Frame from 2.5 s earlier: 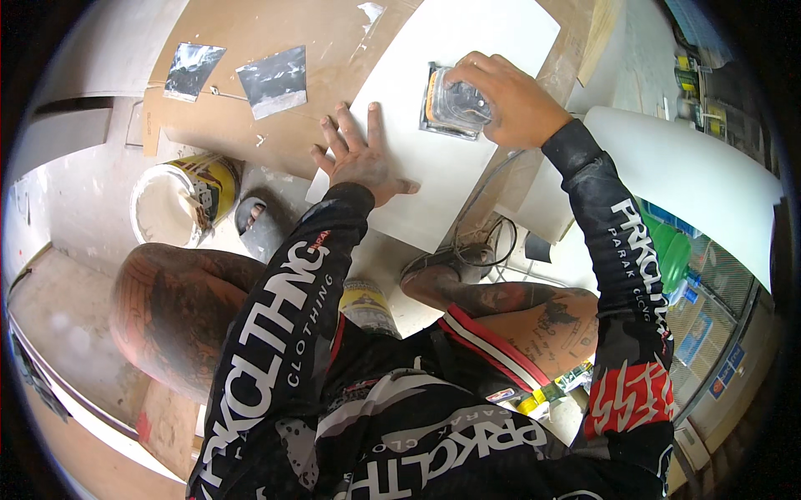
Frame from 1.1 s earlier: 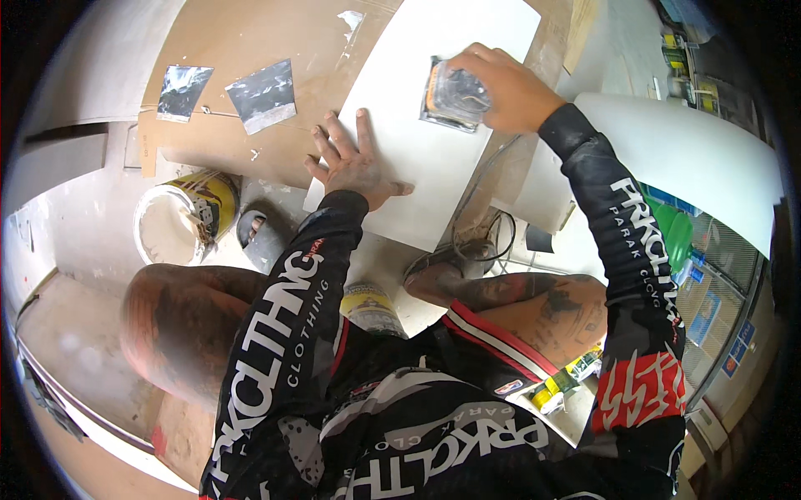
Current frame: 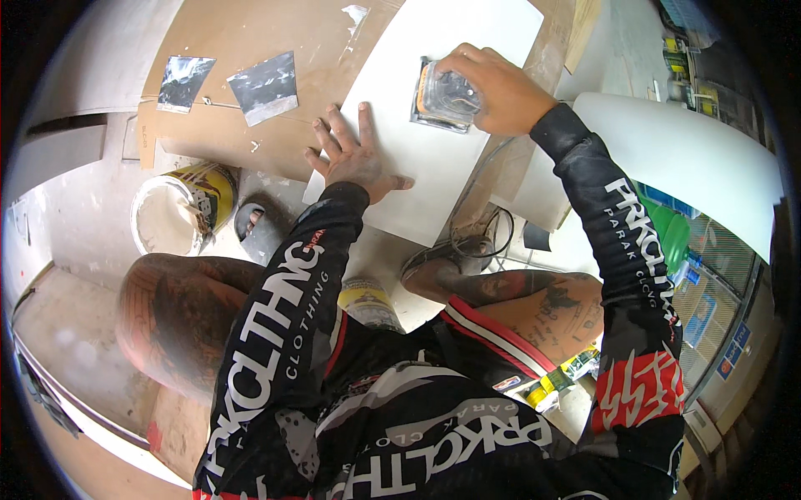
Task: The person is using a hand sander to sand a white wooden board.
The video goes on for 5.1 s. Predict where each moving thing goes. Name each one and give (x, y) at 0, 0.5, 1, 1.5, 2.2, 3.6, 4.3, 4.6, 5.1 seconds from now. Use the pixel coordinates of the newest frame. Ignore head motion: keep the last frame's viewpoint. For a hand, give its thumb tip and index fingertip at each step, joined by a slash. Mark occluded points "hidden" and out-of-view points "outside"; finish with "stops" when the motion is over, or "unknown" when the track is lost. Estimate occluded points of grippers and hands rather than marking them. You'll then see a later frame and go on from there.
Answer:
gray electric palm sander: (447, 95) (451, 98) (453, 98) (402, 78) (481, 104) (411, 50) outside (426, 41) (443, 20)
left hand: (409, 184)/(358, 104) (409, 185)/(358, 104) (410, 185)/(358, 104) (406, 182)/(336, 106) (400, 181)/(333, 106) (363, 168)/(312, 100) (383, 188)/(325, 113) (400, 191)/(333, 116) (401, 195)/(333, 118)
right hand: (473, 104)/(439, 70) (479, 106)/(445, 73) (480, 107)/(447, 72) (425, 77)/(391, 41) (498, 111)/(488, 70) (398, 57)/(385, 24) outside (421, 47)/(422, 7) (441, 21)/outside

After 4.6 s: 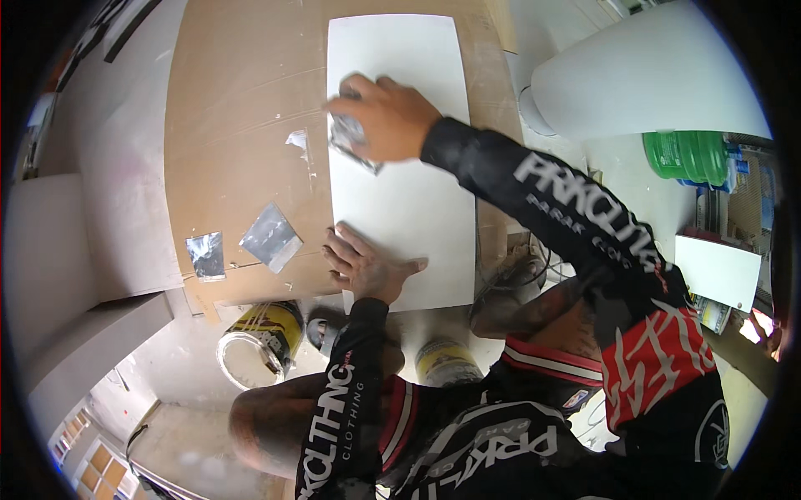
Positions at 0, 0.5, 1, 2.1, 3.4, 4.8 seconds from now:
gray electric palm sander: (357, 132) (359, 101) (375, 41) (420, 17) (464, 273) (468, 287)
left hand: (422, 262)/(334, 229) (424, 265)/(335, 230) (422, 265)/(333, 231) (421, 265)/(332, 230) (396, 234)/(338, 203) (359, 273)/(389, 257)
right hand: (357, 141)/(332, 106) (358, 103)/(337, 69) (362, 21)/outside (408, 2)/outside (469, 281)/(461, 251) (480, 292)/(470, 261)

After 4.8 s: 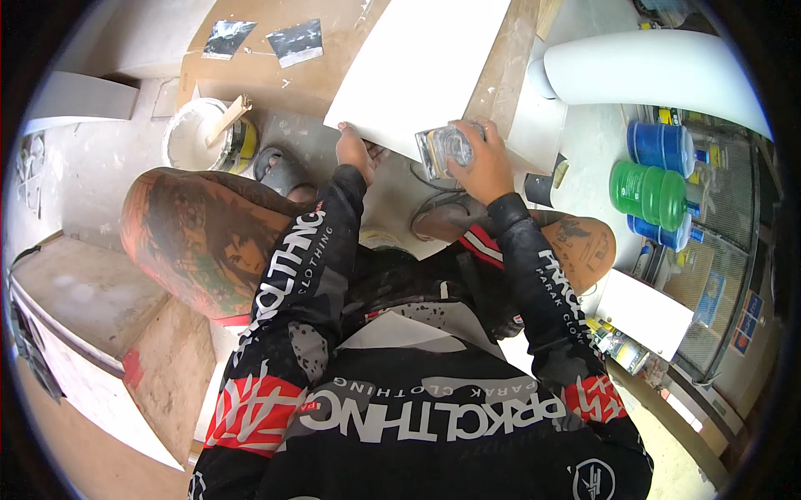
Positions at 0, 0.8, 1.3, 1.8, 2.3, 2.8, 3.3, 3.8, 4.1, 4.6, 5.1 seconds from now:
gray electric palm sander: (444, 150) (404, 131) (401, 142) (340, 106) (334, 95) (332, 95) (331, 94) (330, 93) (326, 93) (348, 90) (433, 104)
left hand: (339, 122)/(369, 128) (328, 127)/(375, 133) (297, 137)/(337, 124) (303, 143)/(345, 126) (306, 143)/(347, 126) (305, 142)/(346, 129) (311, 143)/(349, 129) (309, 137)/(350, 124) (308, 142)/(347, 127) (306, 141)/(347, 126) (321, 125)/(343, 127)
right hand: (452, 161)/(456, 125) (408, 138)/(408, 102) (407, 150)/(406, 113) (342, 108)/(336, 71) (333, 94)/(335, 55) (328, 97)/(330, 58) unknown

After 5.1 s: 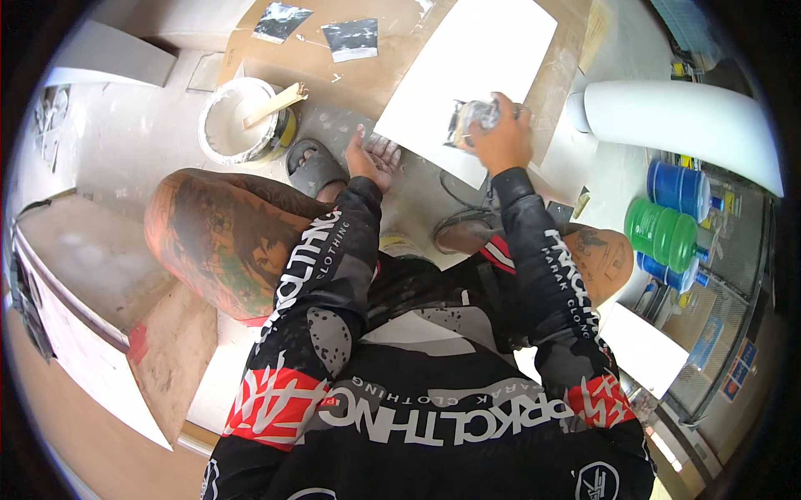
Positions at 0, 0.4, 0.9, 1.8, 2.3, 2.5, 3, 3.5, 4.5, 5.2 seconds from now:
gray electric palm sander: (473, 122) (462, 126) (413, 153) (417, 151) (434, 147) (414, 150) (454, 85) (432, 114) (475, 118) (462, 85)
left hand: (358, 125)/(379, 130) (363, 125)/(375, 127) (368, 126)/(380, 127) (374, 130)/(383, 135) (375, 131)/(385, 132) (374, 129)/(385, 132) (373, 127)/(381, 131) (363, 135)/(371, 135) stops
right hand: (475, 124)/(494, 95) (466, 132)/(472, 98) (431, 165)/(399, 142) (440, 161)/(405, 144) (456, 159)/(422, 139) (439, 160)/(404, 141) (460, 88)/(465, 53) (435, 124)/(437, 84) (474, 124)/(489, 90) (458, 87)/(470, 56)

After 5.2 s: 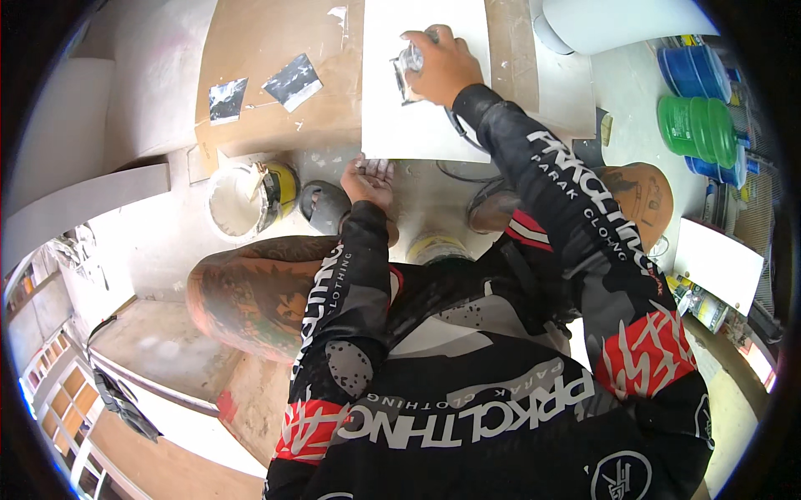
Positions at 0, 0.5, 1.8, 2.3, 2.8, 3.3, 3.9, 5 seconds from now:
gray electric palm sander: (413, 71) (444, 143) (439, 80) (455, 64) (386, 70) (373, 47) outside (435, 6)
left hand: (356, 156)/(363, 158) (353, 155)/(362, 154) (355, 143)/(363, 141) (358, 142)/(366, 140) (355, 144)/(367, 142) (362, 142)/(370, 142) (353, 145)/(367, 143) (359, 134)/(372, 141)
right hand: (410, 75)/(404, 40) (451, 154)/(439, 118) (443, 81)/(437, 46) (456, 65)/(454, 30) (385, 73)/(375, 40) (372, 46)/(363, 16) outside outside

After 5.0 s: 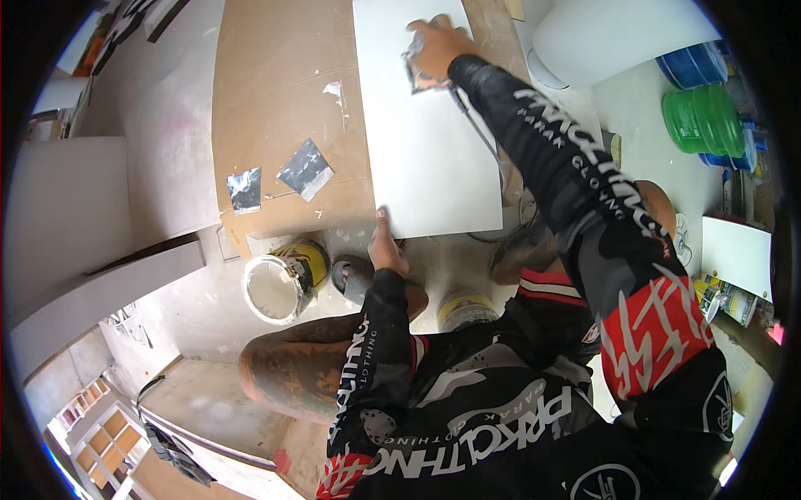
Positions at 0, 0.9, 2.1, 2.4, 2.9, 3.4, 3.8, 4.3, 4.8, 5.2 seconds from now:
gray electric palm sander: (425, 65) (467, 202) (428, 36) (421, 100) (426, 120) (406, 15) (375, 32) (390, 148) (423, 100) (421, 193)
left hand: (377, 210)/(390, 211) (376, 205)/(386, 210) (377, 214)/(394, 229) (378, 210)/(396, 223) (382, 210)/(394, 219) (388, 216)/(404, 230) (387, 213)/(403, 235) (382, 207)/(401, 231) (378, 205)/(398, 211) (374, 207)/(396, 213)
right hand: (416, 58)/(409, 28) (474, 214)/(463, 181) (424, 29)/(413, 3) (424, 101)/(407, 73) (436, 123)/(414, 96) (397, 5)/outside (365, 29)/(355, 4) (397, 150)/(375, 126) (424, 104)/(413, 72) (428, 203)/(409, 174)

